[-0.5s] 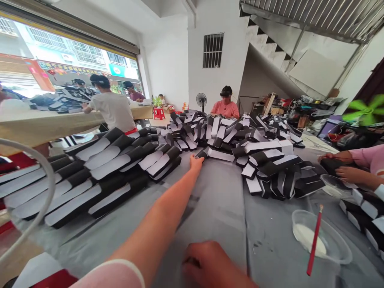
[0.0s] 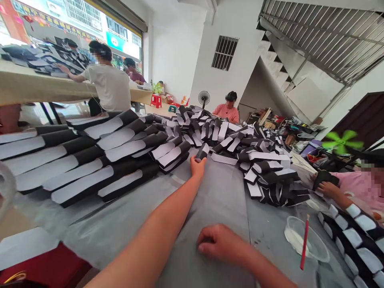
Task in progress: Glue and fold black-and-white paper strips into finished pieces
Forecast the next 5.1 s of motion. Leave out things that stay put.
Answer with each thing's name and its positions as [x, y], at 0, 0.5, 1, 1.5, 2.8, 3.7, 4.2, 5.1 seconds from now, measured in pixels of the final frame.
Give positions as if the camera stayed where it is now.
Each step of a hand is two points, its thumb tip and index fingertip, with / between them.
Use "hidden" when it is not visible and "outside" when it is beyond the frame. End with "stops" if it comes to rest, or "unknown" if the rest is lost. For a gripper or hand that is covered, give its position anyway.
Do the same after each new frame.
black-and-white folded paper piece: [202, 152] [199, 149] [203, 149] [205, 151] [228, 195] [221, 190] [218, 198] [220, 196]
black-and-white folded paper piece: [224, 159] [224, 159] [224, 162] [223, 167] [239, 180] [230, 196] stops
left hand: [204, 158]/[197, 156] [199, 157]/[194, 155] [200, 158]/[195, 155] [199, 156]/[199, 155] [225, 168]/[227, 173] [220, 171]/[219, 164] [223, 175]/[223, 168] [221, 169]/[221, 171]
right hand: [202, 248]/[196, 248] [220, 168]/[221, 160] [221, 163]/[220, 157] [221, 174]/[223, 165] [243, 192]/[243, 185] [236, 200]/[233, 200] [241, 199]/[238, 199] [237, 197]/[240, 207]

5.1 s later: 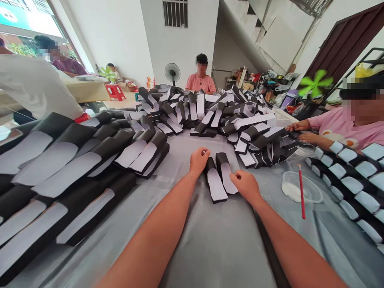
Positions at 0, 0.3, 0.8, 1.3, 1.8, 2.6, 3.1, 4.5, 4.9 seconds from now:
left hand: [209, 152]/[209, 153] [208, 151]/[209, 152] [209, 151]/[209, 153] [208, 152]/[209, 153] [208, 152]/[209, 153] [206, 151]/[208, 152] [209, 151]/[208, 155] [222, 165]/[220, 147] [221, 165]/[219, 148]
right hand: [232, 175]/[237, 183] [236, 179]/[239, 183] [238, 172]/[241, 183] [238, 173]/[239, 184] [241, 170]/[240, 181] [243, 167]/[241, 180] [243, 167]/[241, 179] [232, 195]/[226, 189] [233, 194]/[226, 190]

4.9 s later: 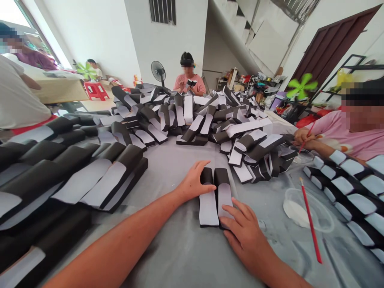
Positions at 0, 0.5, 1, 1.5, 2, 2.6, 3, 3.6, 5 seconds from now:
black-and-white folded paper piece: [208, 200] [207, 198] [207, 196] [206, 194] [201, 181] [199, 171] [199, 171] [199, 171] [202, 181]
black-and-white folded paper piece: [224, 198] [222, 194] [223, 194] [227, 193] [231, 192] [227, 190] [226, 189] [216, 193] [228, 178]
left hand: [213, 185]/[211, 162] [212, 185]/[211, 162] [208, 173]/[209, 161] [206, 180]/[209, 161] [204, 171]/[208, 163] [220, 188]/[217, 168] [225, 192]/[222, 172] [228, 184]/[221, 180] [205, 169]/[202, 159]
right hand: [230, 227]/[220, 222] [231, 222]/[218, 218] [230, 198]/[225, 186] [230, 195]/[230, 185] [237, 194]/[235, 184] [235, 196]/[237, 183] [231, 196]/[233, 184] [220, 210]/[220, 191] [236, 192]/[235, 184]

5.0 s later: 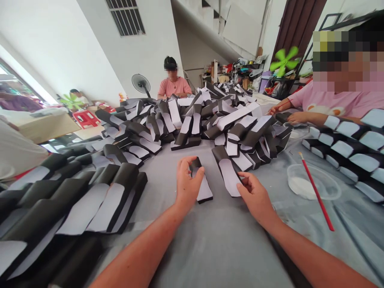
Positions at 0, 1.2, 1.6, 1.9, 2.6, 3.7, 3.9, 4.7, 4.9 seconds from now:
black-and-white folded paper piece: [201, 181] [202, 183] [206, 185] [207, 188] [202, 183] [210, 180] [210, 180] [210, 177] [211, 176]
left hand: [201, 169]/[197, 159] [199, 180]/[200, 164] [201, 180]/[203, 164] [202, 182]/[206, 165] [196, 180]/[196, 162] [220, 189]/[222, 187] [227, 204]/[228, 196] [226, 202]/[222, 199] [226, 203]/[222, 199]
right hand: [237, 183]/[235, 175] [230, 198]/[220, 189] [226, 206]/[210, 196] [227, 207]/[211, 199] [232, 197]/[225, 188] [239, 199]/[227, 189] [236, 201]/[226, 189] [237, 202]/[225, 188] [238, 202]/[229, 196]

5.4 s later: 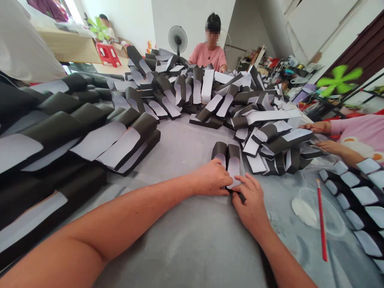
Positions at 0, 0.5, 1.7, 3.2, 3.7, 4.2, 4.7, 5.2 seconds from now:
black-and-white folded paper piece: [219, 162] [219, 162] [219, 162] [218, 165] [219, 166] [219, 166] [217, 164] [212, 159]
left hand: [228, 190]/[221, 187] [228, 189]/[222, 187] [228, 190]/[225, 188] [214, 153]/[215, 145] [216, 162]/[220, 149] [218, 160]/[218, 147] [209, 160]/[213, 146] [205, 155]/[210, 143]
right hand: [237, 192]/[230, 191] [236, 193]/[230, 189] [234, 191]/[227, 188] [233, 191]/[227, 187] [233, 190]/[224, 186] [232, 191]/[227, 185] [233, 190]/[227, 185] [237, 188]/[230, 186]

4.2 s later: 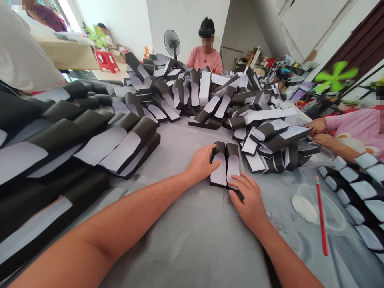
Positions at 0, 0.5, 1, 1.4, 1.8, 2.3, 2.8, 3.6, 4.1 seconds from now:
black-and-white folded paper piece: [218, 166] [216, 164] [212, 160] [212, 160] [211, 159] [214, 159] [212, 149] [225, 145] [225, 145]
black-and-white folded paper piece: [233, 166] [232, 166] [235, 164] [242, 163] [235, 161] [232, 163] [236, 157] [229, 150] [231, 156]
left hand: [218, 160]/[217, 147] [209, 161]/[212, 146] [204, 156]/[209, 144] [204, 156]/[207, 143] [203, 155]/[207, 142] [203, 158]/[209, 143] [212, 151]/[207, 138] [230, 159]/[220, 144] [233, 162]/[229, 156]
right hand: [232, 190]/[227, 185] [233, 189]/[227, 185] [237, 187]/[230, 185] [245, 184]/[239, 180] [239, 185]/[234, 182] [236, 185]/[230, 183] [244, 185]/[238, 180] [238, 190]/[234, 179] [234, 185]/[229, 176]

